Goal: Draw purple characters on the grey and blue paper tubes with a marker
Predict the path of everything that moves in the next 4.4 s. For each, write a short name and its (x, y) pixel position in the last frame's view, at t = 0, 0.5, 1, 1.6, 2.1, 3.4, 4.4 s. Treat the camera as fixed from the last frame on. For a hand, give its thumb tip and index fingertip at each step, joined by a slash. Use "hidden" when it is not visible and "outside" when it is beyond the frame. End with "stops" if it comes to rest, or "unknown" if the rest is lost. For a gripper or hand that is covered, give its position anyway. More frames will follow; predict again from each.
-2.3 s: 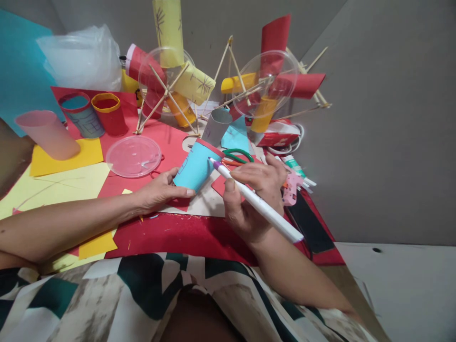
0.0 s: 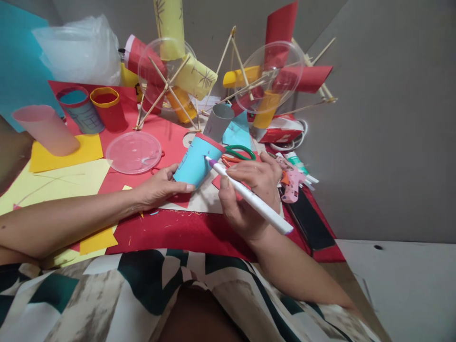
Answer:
white marker with purple tip: (249, 196) (256, 193) (257, 193) (247, 198) (234, 202) (248, 194) (270, 199)
left hand: (200, 189)/(196, 173) (199, 187)/(195, 173) (198, 188)/(194, 175) (198, 188)/(194, 174) (199, 188)/(195, 176) (197, 184)/(195, 177) (193, 179)/(196, 172)
right hand: (222, 179)/(222, 178) (229, 176)/(230, 176) (229, 176)/(230, 177) (220, 181)/(221, 182) (210, 183)/(208, 188) (223, 178)/(221, 178) (230, 182)/(236, 181)

